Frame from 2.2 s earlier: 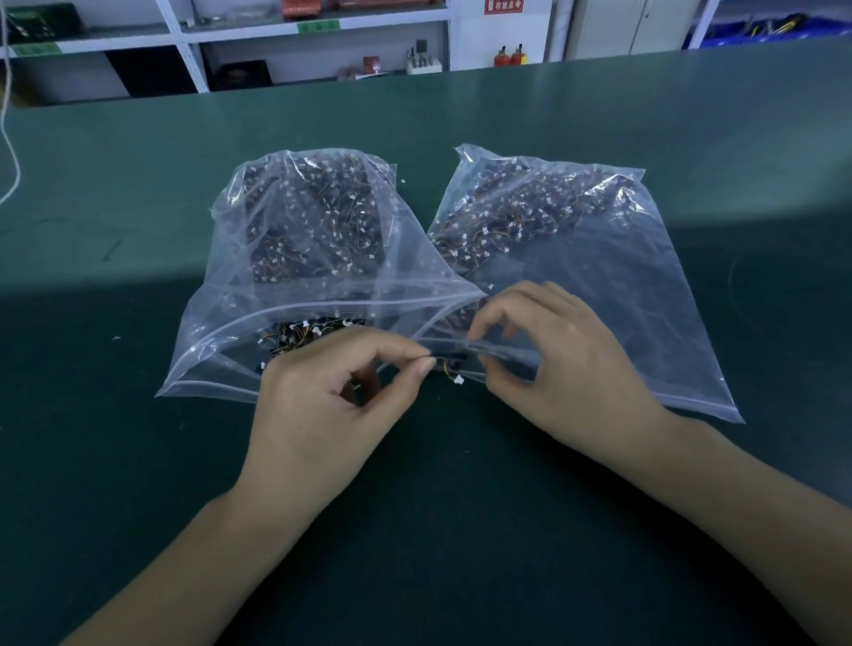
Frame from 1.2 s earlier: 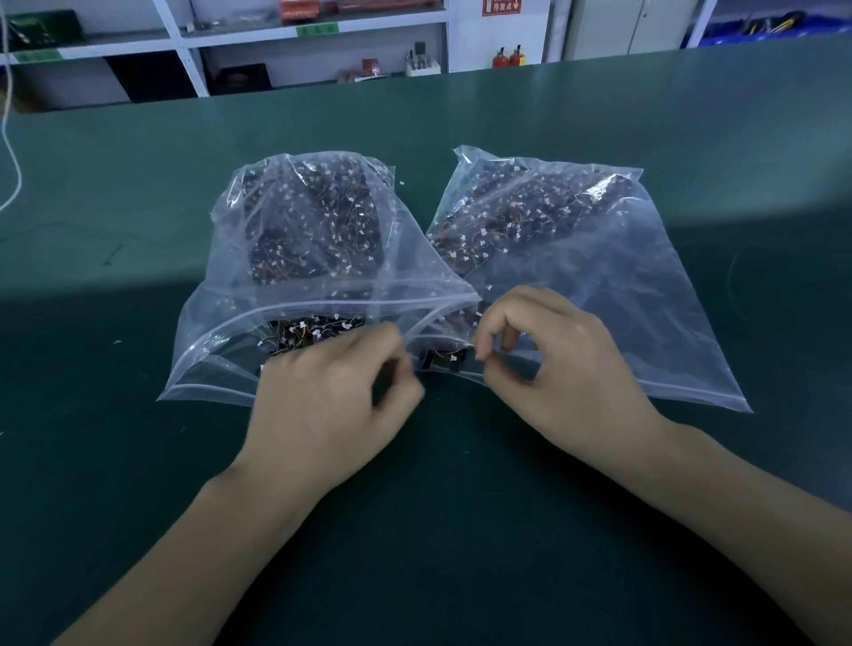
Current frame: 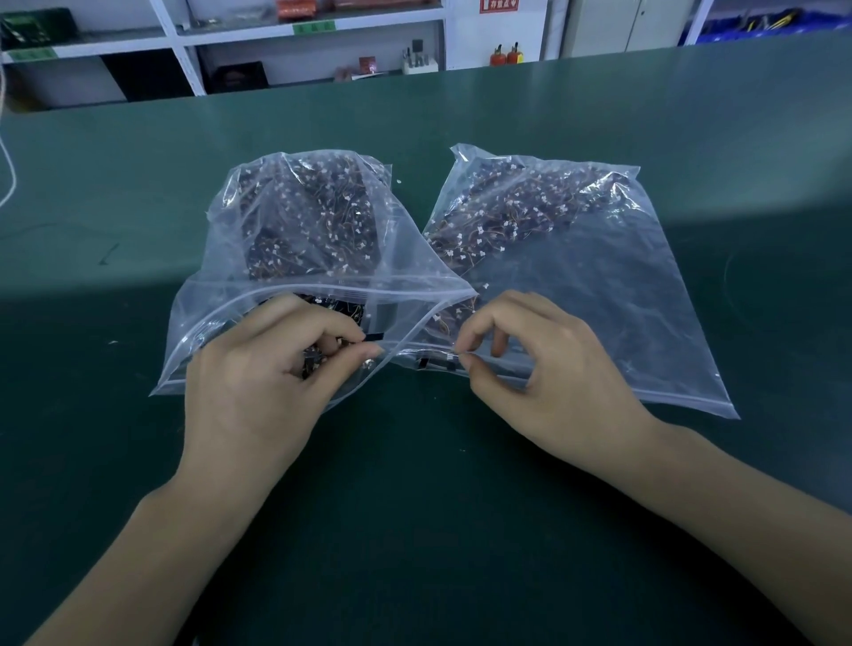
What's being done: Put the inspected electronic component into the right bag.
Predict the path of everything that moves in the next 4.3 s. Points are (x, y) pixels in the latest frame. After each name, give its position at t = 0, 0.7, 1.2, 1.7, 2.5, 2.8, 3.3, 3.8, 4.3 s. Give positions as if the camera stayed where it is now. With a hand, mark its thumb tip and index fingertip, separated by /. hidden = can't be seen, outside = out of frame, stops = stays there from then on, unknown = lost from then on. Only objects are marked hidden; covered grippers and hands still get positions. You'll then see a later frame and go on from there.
small black wired component: (365, 338) (376, 337) (409, 340) (428, 342) (416, 365) (418, 370) (419, 371) (418, 373) (411, 338)
left hand: (370, 340)/(353, 345) (372, 332)/(350, 336) (397, 337)/(376, 354) (373, 319)/(394, 351) (402, 356)/(408, 381) (402, 367)/(405, 394) (404, 369)/(407, 394) (405, 372)/(407, 397) (381, 344)/(404, 358)
right hand: (471, 361)/(465, 353) (471, 360)/(462, 357) (450, 358)/(445, 327) (454, 349)/(446, 360) (445, 365)/(429, 386) (443, 375)/(433, 395) (446, 379)/(436, 399) (443, 384)/(436, 402) (454, 374)/(451, 332)

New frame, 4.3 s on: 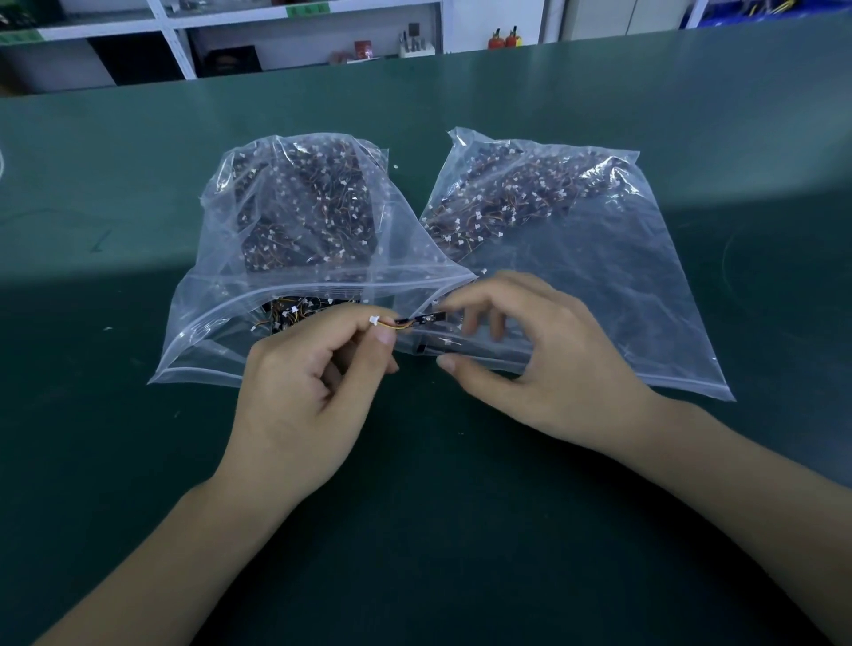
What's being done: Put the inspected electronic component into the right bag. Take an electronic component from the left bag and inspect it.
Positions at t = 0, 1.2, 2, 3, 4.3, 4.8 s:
small black wired component: (409, 321) (441, 340) hidden hidden hidden hidden
left hand: (379, 326)/(402, 341) (406, 330)/(396, 348) (383, 346)/(324, 371) (391, 334)/(384, 357) (409, 357)/(399, 389) (412, 356)/(400, 389)
right hand: (453, 357)/(450, 315) (490, 339)/(469, 325) (473, 342)/(468, 324) (455, 313)/(465, 361) (447, 354)/(446, 374) (450, 352)/(445, 372)

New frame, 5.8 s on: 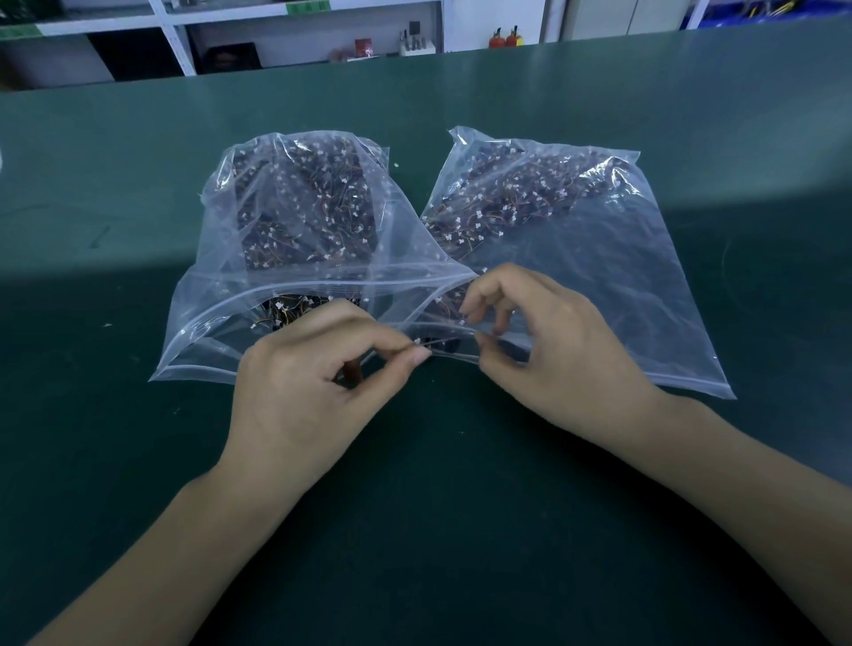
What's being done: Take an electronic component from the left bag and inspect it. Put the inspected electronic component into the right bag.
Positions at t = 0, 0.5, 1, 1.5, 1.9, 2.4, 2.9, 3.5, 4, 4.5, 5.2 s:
small black wired component: hidden hidden hidden hidden hidden hidden hidden hidden (428, 329) (440, 360) (439, 338)
left hand: (414, 343)/(405, 353) (404, 333)/(408, 339) (408, 333)/(407, 342) (438, 356)/(417, 360) (432, 357)/(416, 363) (453, 357)/(454, 332) (385, 346)/(337, 352) (361, 325)/(358, 336) (395, 325)/(406, 323) (410, 343)/(402, 353) (415, 341)/(417, 328)
right hand: (487, 347)/(471, 316) (488, 324)/(472, 314) (491, 321)/(476, 321) (492, 319)/(478, 323) (492, 320)/(477, 324) (483, 329)/(472, 329) (476, 342)/(468, 334) (477, 339)/(468, 332) (456, 325)/(447, 338) (449, 339)/(450, 321) (450, 342)/(452, 332)

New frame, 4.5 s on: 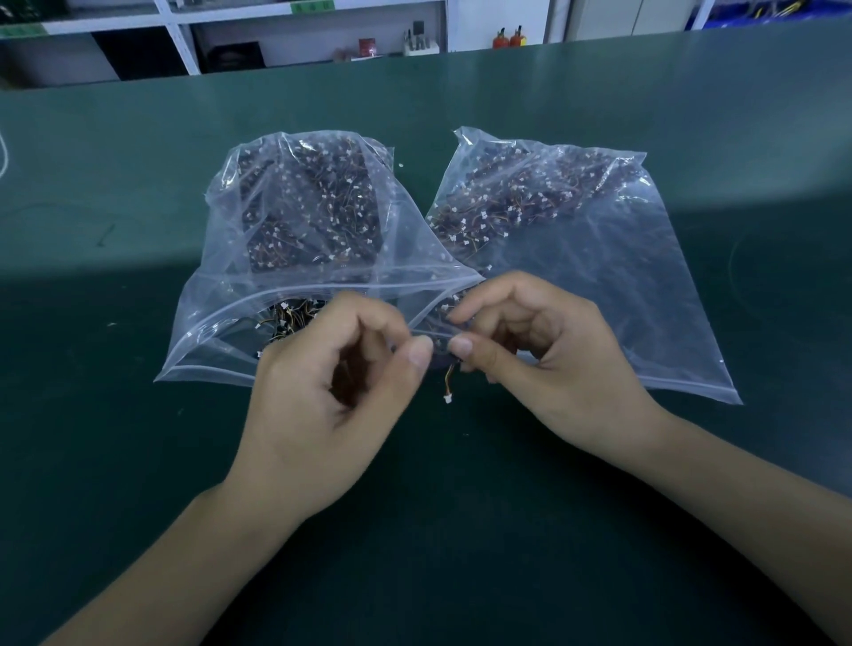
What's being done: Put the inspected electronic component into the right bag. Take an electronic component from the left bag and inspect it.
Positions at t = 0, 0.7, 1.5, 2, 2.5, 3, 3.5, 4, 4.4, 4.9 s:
small black wired component: (446, 362) (445, 340) (445, 340) (444, 340) (443, 340) (457, 344) (454, 341) hidden hidden hidden
left hand: (417, 345)/(408, 356) (421, 343)/(423, 330) (425, 342)/(418, 334) (425, 342)/(418, 338) (417, 344)/(413, 341) (424, 347)/(425, 349) (402, 356)/(415, 355) (401, 321)/(360, 361) (347, 347)/(331, 346) (384, 319)/(386, 325)
right hand: (455, 341)/(456, 323) (456, 345)/(459, 334) (459, 340)/(471, 331) (459, 339)/(468, 332) (458, 344)/(463, 332) (504, 337)/(483, 305) (502, 335)/(488, 321) (496, 345)/(481, 326) (468, 362)/(472, 329) (460, 349)/(455, 310)

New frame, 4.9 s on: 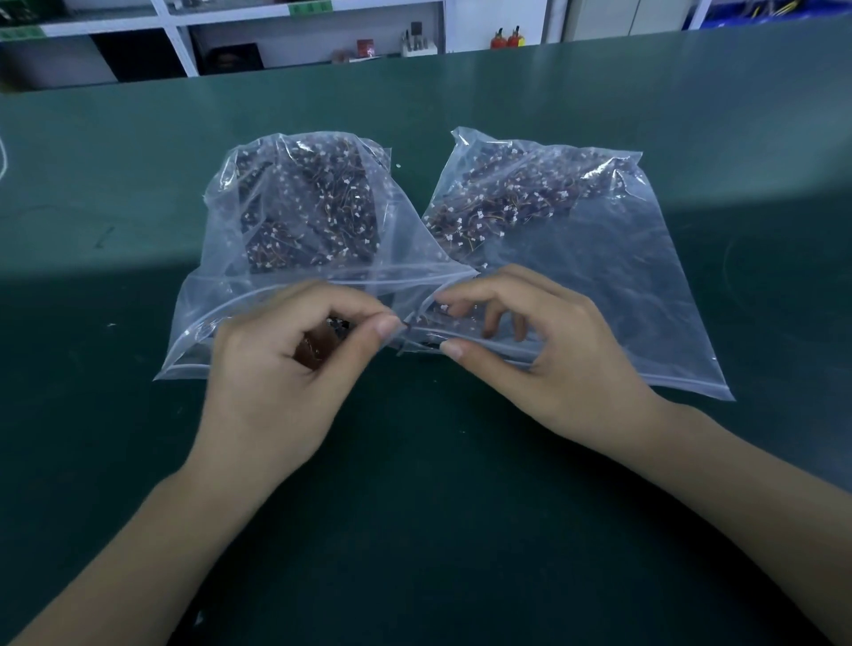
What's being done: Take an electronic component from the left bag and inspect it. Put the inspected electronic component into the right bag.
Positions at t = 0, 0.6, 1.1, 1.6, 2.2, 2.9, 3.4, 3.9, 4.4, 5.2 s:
small black wired component: (406, 321) (432, 334) (432, 337) (435, 337) (436, 341) (432, 331) (446, 336) hidden hidden hidden
left hand: (379, 317)/(381, 323) (420, 351)/(402, 324) (412, 341)/(411, 333) (419, 348)/(414, 339) (419, 349)/(415, 341) (404, 337)/(409, 331) (416, 335)/(419, 335) (411, 353)/(407, 355) (354, 304)/(324, 346) (351, 306)/(359, 312)
right hand: (455, 346)/(450, 308) (456, 342)/(454, 332) (452, 346)/(453, 329) (455, 333)/(460, 335) (454, 342)/(465, 336) (449, 344)/(459, 328) (493, 335)/(472, 310) (492, 329)/(480, 319) (489, 340)/(477, 329) (483, 341)/(469, 324)

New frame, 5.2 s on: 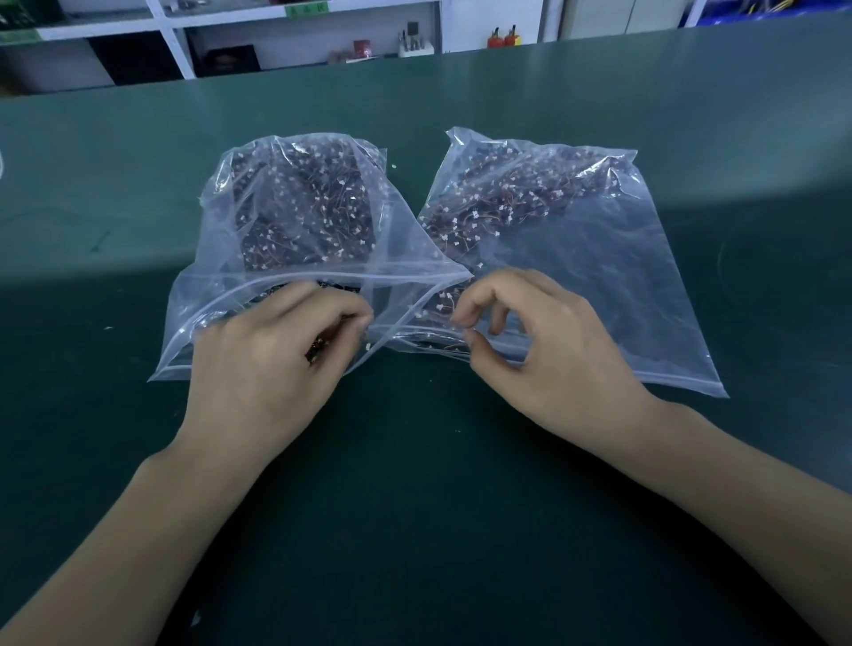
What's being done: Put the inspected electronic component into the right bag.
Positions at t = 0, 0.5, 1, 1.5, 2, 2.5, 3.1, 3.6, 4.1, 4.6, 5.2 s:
small black wired component: hidden (435, 337) (418, 326) (428, 343) (429, 351) (431, 351) (429, 350) (430, 346) (434, 346) (433, 334) (443, 340)
left hand: (346, 307)/(354, 313) (405, 329)/(410, 323) (387, 324)/(399, 343) (407, 336)/(405, 373) (410, 350)/(401, 393) (413, 349)/(401, 389) (410, 349)/(399, 391) (410, 347)/(404, 381) (406, 340)/(399, 347) (386, 322)/(374, 342) (411, 329)/(391, 353)
right hand: (478, 341)/(464, 324) (468, 299)/(448, 341) (449, 332)/(456, 359) (449, 345)/(454, 366) (450, 348)/(454, 371) (450, 344)/(455, 369) (447, 342)/(454, 368) (449, 344)/(456, 368) (493, 331)/(467, 315) (488, 327)/(470, 322) (485, 332)/(467, 328)

